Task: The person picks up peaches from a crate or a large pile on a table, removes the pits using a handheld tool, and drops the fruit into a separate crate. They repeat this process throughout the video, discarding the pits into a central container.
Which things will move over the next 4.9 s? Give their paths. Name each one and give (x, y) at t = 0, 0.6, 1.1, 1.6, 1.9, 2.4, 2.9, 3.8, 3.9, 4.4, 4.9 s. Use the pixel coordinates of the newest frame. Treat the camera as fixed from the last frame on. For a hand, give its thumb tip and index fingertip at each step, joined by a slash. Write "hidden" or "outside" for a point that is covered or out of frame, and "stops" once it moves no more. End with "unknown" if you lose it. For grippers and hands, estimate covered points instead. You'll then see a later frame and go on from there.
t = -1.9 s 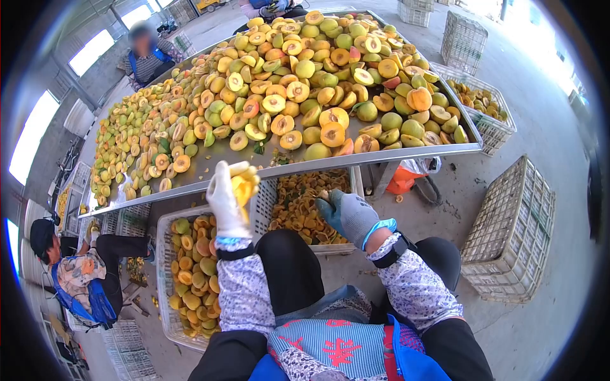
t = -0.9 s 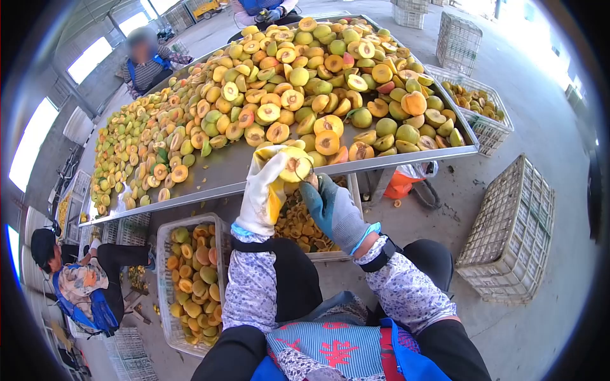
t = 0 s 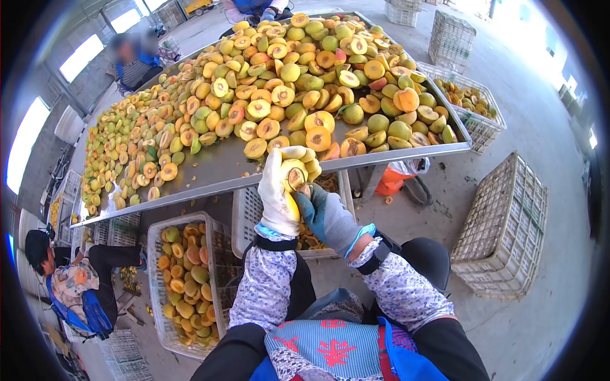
metal pitting tool: (300, 185) (306, 197) (303, 190) (294, 194) (311, 200) (305, 196) (298, 179) (289, 193) (290, 192) (314, 217) (300, 201)
yellow-green peach half: (293, 174) (299, 185) (302, 182) (289, 183) (196, 199) hidden hidden hidden hidden hidden hidden
yellow peach half: (255, 148) (255, 148) (255, 148) (255, 148) (255, 148) (258, 144) (283, 170) (288, 181) (289, 180) hidden hidden
left hand: (270, 153)/(297, 151) (286, 153)/(310, 153) (278, 149)/(316, 152) (268, 149)/(300, 152) (181, 187)/(191, 188) (267, 142)/(250, 135) (259, 150)/(287, 142) (268, 154)/(297, 168) (269, 153)/(297, 165) (182, 255)/(174, 258) (263, 121)/(248, 119)
right hand: (294, 197)/(295, 192) (301, 207)/(306, 208) (304, 197)/(305, 224) (297, 209)/(296, 235) (309, 207)/(320, 207) (302, 204)/(314, 205) (295, 194)/(302, 188) (290, 198)/(295, 224) (293, 196)/(297, 222) (310, 225)/(317, 220) (298, 210)/(307, 208)

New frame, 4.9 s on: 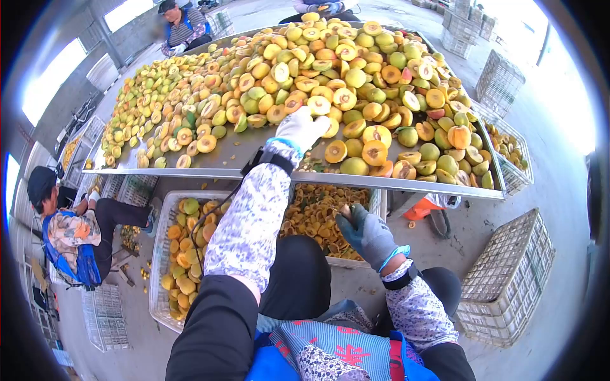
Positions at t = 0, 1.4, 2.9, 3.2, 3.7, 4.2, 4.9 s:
metal pitting tool: (345, 211) (350, 196) (337, 208) (332, 205) (340, 208) (365, 188) (366, 184)
yellow peach half: (322, 124) (346, 184) (341, 198) (338, 195) hidden hidden hidden
yellow peach half: (335, 151) (335, 151) (335, 151) (335, 151) (335, 151) (342, 146) (358, 171)
left hand: (326, 120)/(308, 113) (333, 155)/(355, 154) (338, 164)/(361, 174) (335, 160)/(357, 169) (213, 174)/(208, 170) (352, 154)/(347, 134) (342, 143)/(367, 148)
right hand: (342, 218)/(350, 219) (347, 205)/(354, 203) (341, 212)/(340, 250) (337, 214)/(330, 246) (339, 217)/(347, 219) (358, 198)/(359, 198) (363, 197)/(364, 196)

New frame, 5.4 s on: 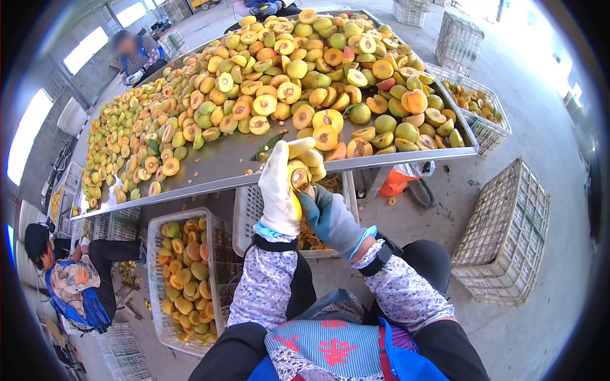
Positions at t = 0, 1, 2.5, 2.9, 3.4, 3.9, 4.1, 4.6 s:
metal pitting tool: (304, 186) (287, 195) (319, 206) (317, 203) (331, 183) (315, 172) (314, 176) (306, 192)
yellow peach half: (297, 175) (285, 187) (201, 189) hidden hidden hidden hidden hidden
yellow-green peach half: (309, 156) (309, 156) (309, 156) (309, 156) (292, 150) (300, 159) (302, 165) (301, 180)
left hand: (277, 147)/(306, 144) (268, 153)/(295, 148) (176, 169)/(186, 151) (283, 148)/(266, 140) (302, 140)/(289, 124) (282, 144)/(299, 134) (283, 144)/(308, 135) (288, 149)/(307, 156)
right hand: (299, 197)/(296, 193) (289, 197)/(295, 230) (319, 214)/(330, 213) (317, 212)/(325, 209) (332, 191)/(338, 192) (314, 183)/(319, 181) (308, 186)/(308, 185) (299, 201)/(295, 206)

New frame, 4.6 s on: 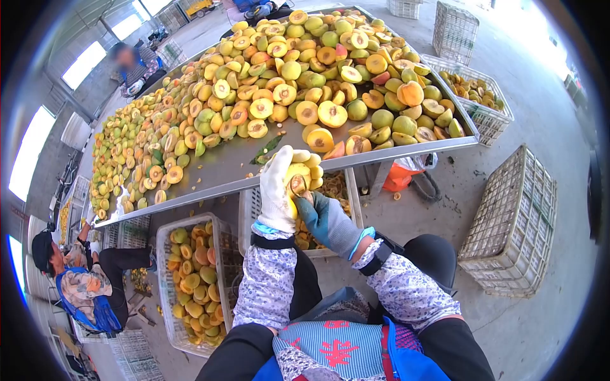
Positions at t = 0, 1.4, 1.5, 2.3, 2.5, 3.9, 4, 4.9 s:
metal pitting tool: (303, 191) (310, 192) (314, 192) (322, 168) (316, 172) (289, 193) (287, 195) (315, 211)
yellow-orange peach half: (320, 140) (320, 140) (320, 140) (308, 161) (302, 160) (286, 187) (284, 188) (222, 195)
left hand: (281, 151)/(302, 157) (180, 225)/(176, 226) (190, 201)/(187, 198) (293, 153)/(298, 141) (277, 143)/(297, 135) (286, 154)/(310, 145) (286, 157)/(312, 148) (202, 177)/(209, 158)
right hand: (296, 201)/(294, 206) (312, 202)/(323, 199) (314, 199)/(324, 198) (319, 177)/(322, 178) (312, 184)/(320, 182) (295, 198)/(300, 233) (297, 199)/(304, 234) (314, 217)/(327, 217)

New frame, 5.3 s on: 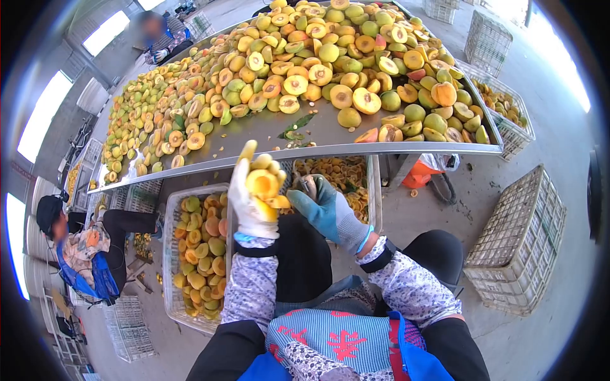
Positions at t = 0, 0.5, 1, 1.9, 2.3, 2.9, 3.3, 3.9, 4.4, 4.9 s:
metal pitting tool: (307, 186) (330, 177) (350, 181) (342, 151) (338, 161) (332, 173) (319, 169) (337, 193) (345, 187) (363, 163)
yellow peach half: (349, 118) (349, 118) (343, 117) (334, 145) (331, 152) (328, 159) (318, 162) (259, 160) hidden hidden
large orange peach half: (367, 101) (367, 101) (367, 101) (367, 101) (367, 101) (367, 101) (367, 101) (367, 101) (367, 101) (354, 114)
left hand: (241, 162)/(255, 144) (204, 170)/(197, 169) (351, 125)/(335, 102) (318, 120)/(330, 108) (315, 125)/(329, 112) (322, 129)/(338, 123) (312, 128)/(330, 119) (245, 138)/(255, 124) (360, 96)/(342, 76) (364, 108)/(356, 89)
right hand: (292, 194)/(297, 190) (326, 187)/(333, 177) (349, 190)/(355, 186) (341, 158)/(327, 171) (339, 168)/(325, 181) (327, 180)/(325, 191) (325, 172)/(322, 204) (334, 203)/(346, 204) (345, 196)/(354, 195) (360, 170)/(365, 170)

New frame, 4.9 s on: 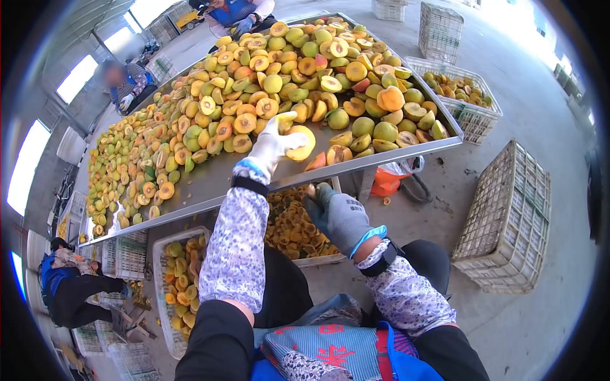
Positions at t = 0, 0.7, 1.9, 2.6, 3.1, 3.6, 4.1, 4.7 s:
metal pitting tool: (311, 191) (285, 192) (272, 212) (280, 222) (285, 229) (288, 220) (276, 216) (289, 188)
large orange peach half: (299, 143) (269, 185) (277, 192) (209, 343) hidden hidden hidden hidden
yellow peach half: hidden hidden hidden hidden hidden hidden (229, 132) (222, 121)
left hand: (305, 136)/(297, 118) (243, 165)/(264, 156) (253, 168)/(269, 168) (212, 345)/(206, 338) (222, 353)/(217, 347) (228, 104)/(220, 99) (237, 137)/(236, 135) (232, 125)/(227, 117)
right hand: (308, 199)/(315, 197) (284, 205)/(296, 201) (278, 217)/(285, 240) (306, 235)/(307, 229) (283, 236)/(293, 234) (287, 228)/(298, 227) (276, 225)/(286, 221) (286, 196)/(291, 197)

